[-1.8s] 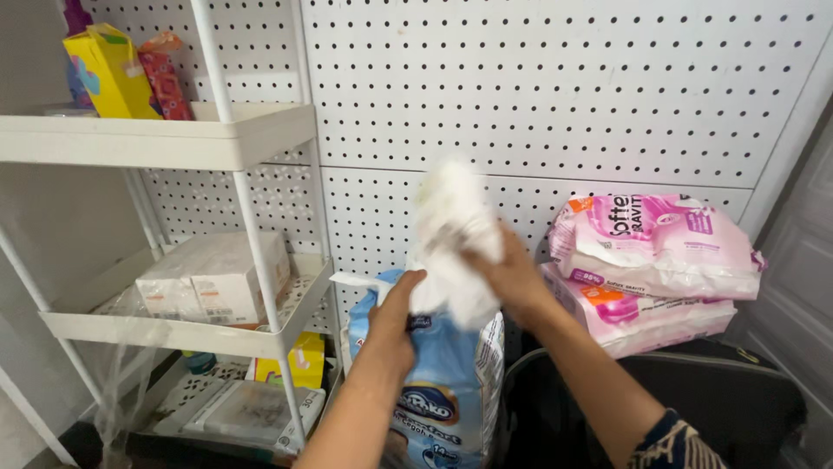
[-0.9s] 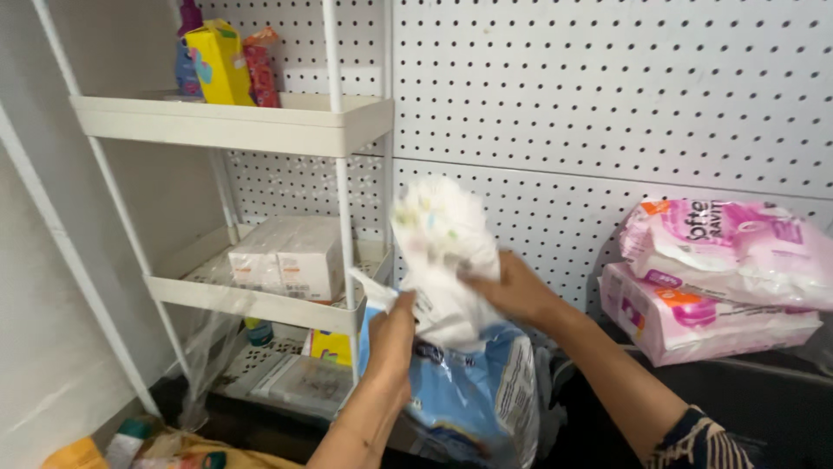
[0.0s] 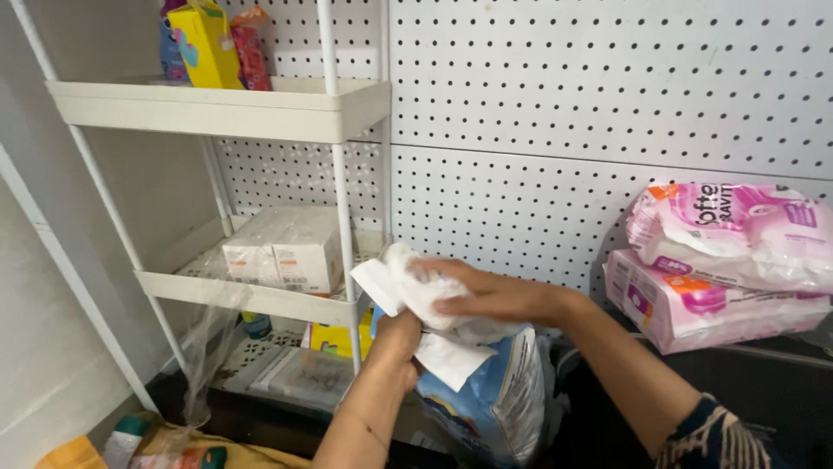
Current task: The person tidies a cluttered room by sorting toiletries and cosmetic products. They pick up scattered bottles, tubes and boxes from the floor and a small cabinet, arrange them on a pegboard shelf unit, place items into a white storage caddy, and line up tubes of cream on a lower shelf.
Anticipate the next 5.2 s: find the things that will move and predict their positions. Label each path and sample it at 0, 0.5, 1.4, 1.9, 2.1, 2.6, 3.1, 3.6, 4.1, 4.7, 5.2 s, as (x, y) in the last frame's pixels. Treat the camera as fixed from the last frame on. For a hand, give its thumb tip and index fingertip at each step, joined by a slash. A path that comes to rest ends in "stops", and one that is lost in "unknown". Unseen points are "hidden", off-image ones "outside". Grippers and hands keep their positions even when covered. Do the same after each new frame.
blue diaper pack: (479, 384) (463, 377) (483, 368) (500, 344) (464, 242) (464, 242) (464, 242) (464, 242) (464, 242) (464, 242) hidden
pink and orange face wash tube: (182, 460) (182, 460) (182, 460) (182, 460) (182, 460) (182, 460) outside (126, 305) (270, 210) (277, 191) (246, 193)
clear plastic wrap: (208, 341) (208, 341) (208, 341) (208, 341) (208, 341) (208, 341) (208, 341) (110, 380) (237, 260) (273, 266) (286, 258)
left hand: (423, 295)/(430, 289) (422, 292)/(413, 292) (471, 188)/(490, 184) (264, 376)/(266, 379) (194, 411)/(204, 410) outside outside (106, 320)/(118, 330) (346, 276)/(285, 241) (370, 277)/(314, 240) (274, 260)/(251, 250)
right hand: (446, 317)/(422, 269) (454, 319)/(452, 311) (509, 301)/(493, 263) (439, 267)/(464, 227) (320, 328)/(302, 297) outside/(183, 451) outside/(201, 451) (153, 323)/(168, 323) (294, 220)/(303, 207) (293, 182)/(292, 174) (260, 204)/(270, 190)

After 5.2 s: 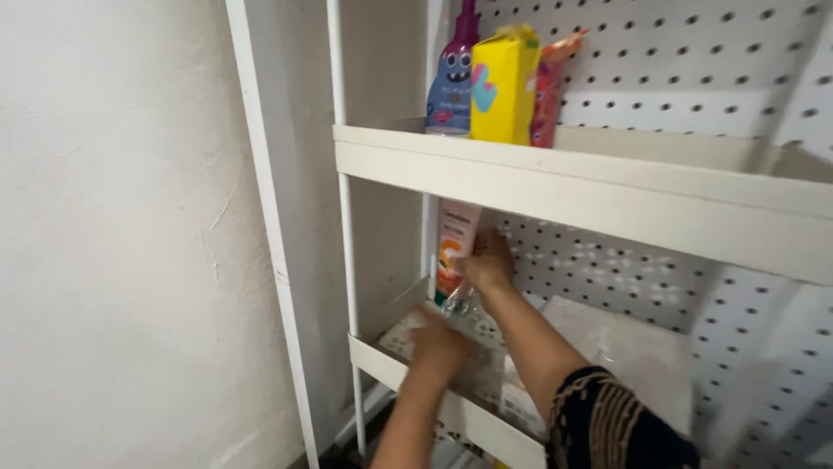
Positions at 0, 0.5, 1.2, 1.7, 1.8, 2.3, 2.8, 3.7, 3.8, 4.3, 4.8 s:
pink and orange face wash tube: (454, 251) (432, 245) (440, 241) (460, 231) stops
lemon face wash tube: outside outside outside outside outside outside (339, 361) (432, 250) (430, 249) (430, 249) (430, 230)
clear plastic wrap: (471, 332) (493, 343) (482, 343) hidden hidden hidden hidden hidden hidden hidden hidden
left hand: (459, 335)/(431, 312) (473, 330)/(450, 306) (447, 321)/(437, 289) (290, 448)/(298, 423) outside outside (281, 381)/(301, 336) (437, 291)/(434, 272) (436, 290)/(435, 270) (423, 289)/(420, 266) outside
right hand: (453, 258)/(467, 241) (450, 258)/(455, 251) (438, 260)/(447, 267) (350, 356)/(360, 352) (301, 462)/(311, 453) outside (361, 364)/(365, 342) (437, 276)/(449, 266) (436, 277)/(447, 267) (442, 270)/(455, 258) outside

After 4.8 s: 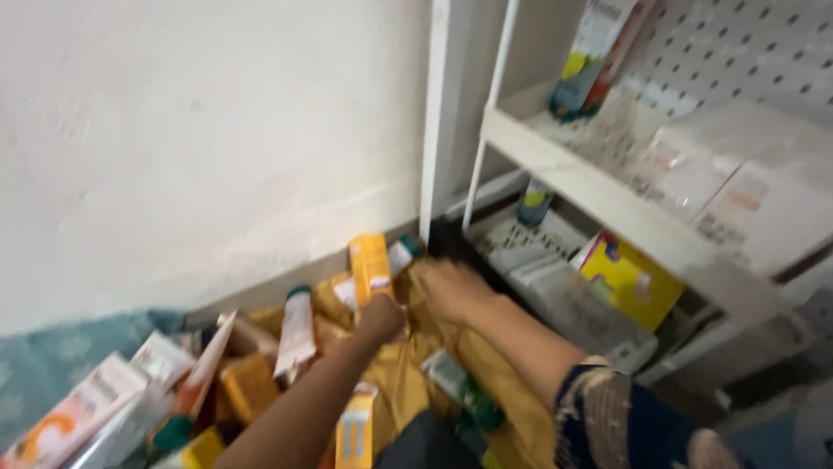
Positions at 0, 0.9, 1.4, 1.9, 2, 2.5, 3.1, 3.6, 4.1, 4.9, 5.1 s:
white and green aloe tube: (461, 388) (429, 238) (624, 63) (584, 56) (581, 57) (605, 12) (608, 22) stops
pink and orange face wash tube: (295, 334) (295, 334) (295, 334) (295, 334) (295, 334) (295, 334) (295, 334) (304, 273) (520, 6) (575, 14) outside
left hand: (407, 302)/(405, 304) (421, 232)/(421, 221) (590, 115)/(607, 95) (575, 102)/(569, 91) (570, 105)/(561, 97) (571, 81)/(582, 52) (310, 280)/(306, 272) (328, 256)/(324, 262) outside/(479, 28) (514, 27)/(565, 58) (529, 8)/(568, 46)
right hand: (434, 290)/(427, 278) (437, 251)/(435, 221) (603, 93)/(621, 63) (568, 88)/(588, 81) (564, 91)/(586, 89) (585, 60)/(599, 53) (317, 272)/(307, 259) (331, 278)/(305, 255) (509, 70)/(528, 33) (558, 72)/(553, 75) (579, 45)/(559, 47)

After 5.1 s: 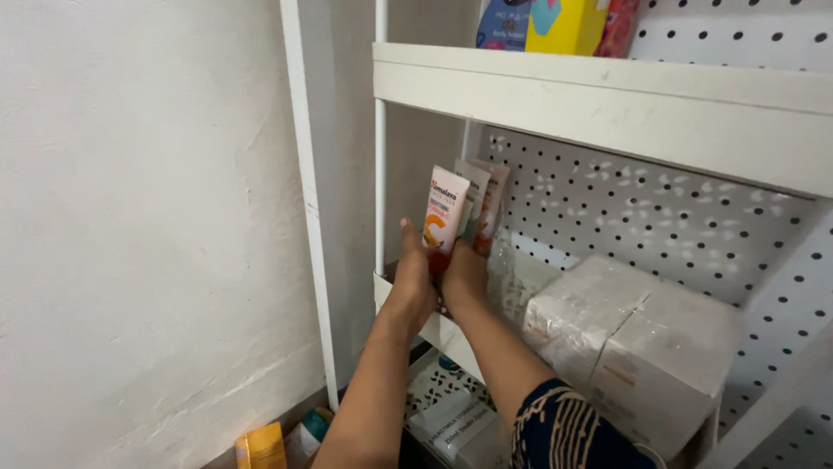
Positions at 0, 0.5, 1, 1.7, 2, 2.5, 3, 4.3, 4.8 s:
pink and orange face wash tube: (441, 219) (489, 206) stops
pink and orange face wash tube: hidden hidden hidden (180, 378) (384, 217) (446, 228) (455, 233) (473, 214) (473, 214)
pink and orange face wash tube: outside outside outside outside hidden hidden hidden (157, 288) (445, 231)
left hand: (403, 225)/(450, 244) (282, 297)/(315, 316) outside (224, 416)/(180, 397) (397, 278)/(378, 259) (432, 278)/(432, 265) (429, 294)/(438, 274) (189, 347)/(145, 299) (451, 291)/(428, 244)
right hand: (459, 243)/(444, 241) (364, 269)/(368, 262) outside (179, 377)/(216, 329) (386, 242)/(402, 229) (439, 254)/(447, 241) (439, 270)/(475, 229) (172, 294)/(213, 253) (443, 244)/(457, 229)

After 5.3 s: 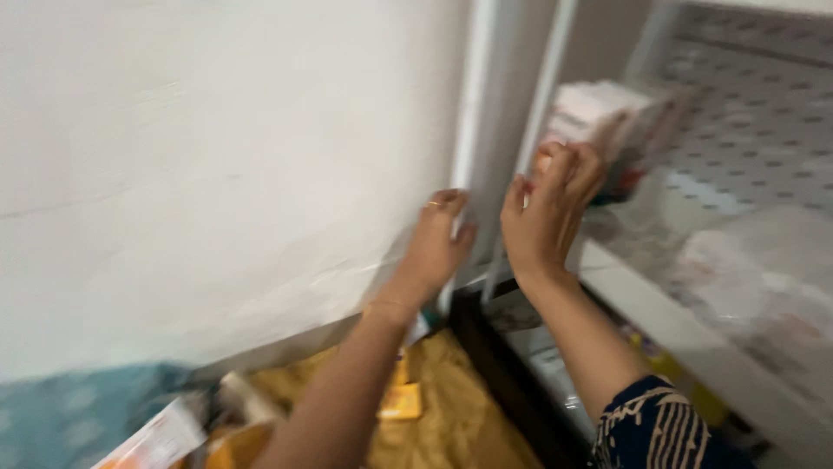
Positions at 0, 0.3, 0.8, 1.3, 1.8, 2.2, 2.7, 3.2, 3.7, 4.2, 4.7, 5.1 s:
pink and orange face wash tube: (150, 443) (157, 437) (167, 429) (377, 177) (625, 147) (641, 132) (647, 165) stops
pink and orange face wash tube: outside outside outside outside outside outside outside outside outside (361, 239) (666, 111) (657, 132)
left hand: (465, 230)/(459, 199) (258, 348)/(256, 328) (164, 456)/(153, 430) (394, 198)/(398, 187) (613, 209)/(621, 195) (625, 211)/(628, 173) (589, 174)/(606, 151) (306, 385)/(315, 376) (316, 452)/(330, 412) (410, 224)/(405, 202) (598, 185)/(615, 172) (602, 203)/(616, 181)
right hand: (517, 184)/(538, 160) (318, 303)/(313, 290) (207, 398)/(220, 366) (402, 216)/(409, 186) (610, 176)/(625, 152) (631, 170)/(650, 142) (622, 137)/(678, 108) (368, 380)/(374, 348) (355, 442)/(354, 428) (415, 231)/(438, 193) (610, 170)/(619, 164) (601, 169)/(619, 165)

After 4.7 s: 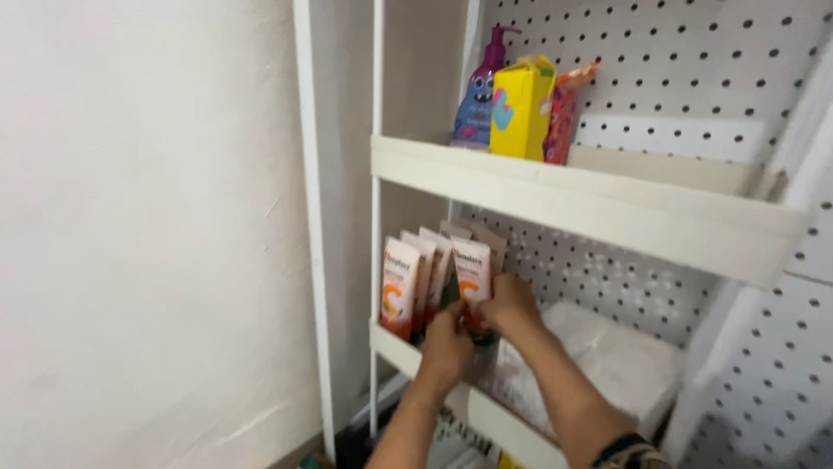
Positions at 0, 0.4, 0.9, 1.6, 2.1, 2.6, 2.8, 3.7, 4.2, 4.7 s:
pink and orange face wash tube: (472, 284) (483, 284) hidden hidden hidden hidden (507, 265) (507, 265) hidden hidden
lemon face wash tube: hidden hidden hidden outside outside (424, 275) (444, 285) (478, 280) (469, 288) (469, 288)
left hand: (460, 327)/(472, 312) (472, 337)/(479, 314) (440, 370)/(456, 329) outside outside (378, 336)/(394, 328) (434, 335)/(435, 334) (467, 319)/(468, 320) (260, 381)/(272, 375) outside
right hand: (471, 307)/(479, 298) (471, 299)/(486, 292) (468, 301)/(463, 277) outside outside (447, 302)/(458, 291) (453, 308)/(460, 299) (476, 300)/(487, 283) (330, 331)/(342, 308) outside/(292, 449)

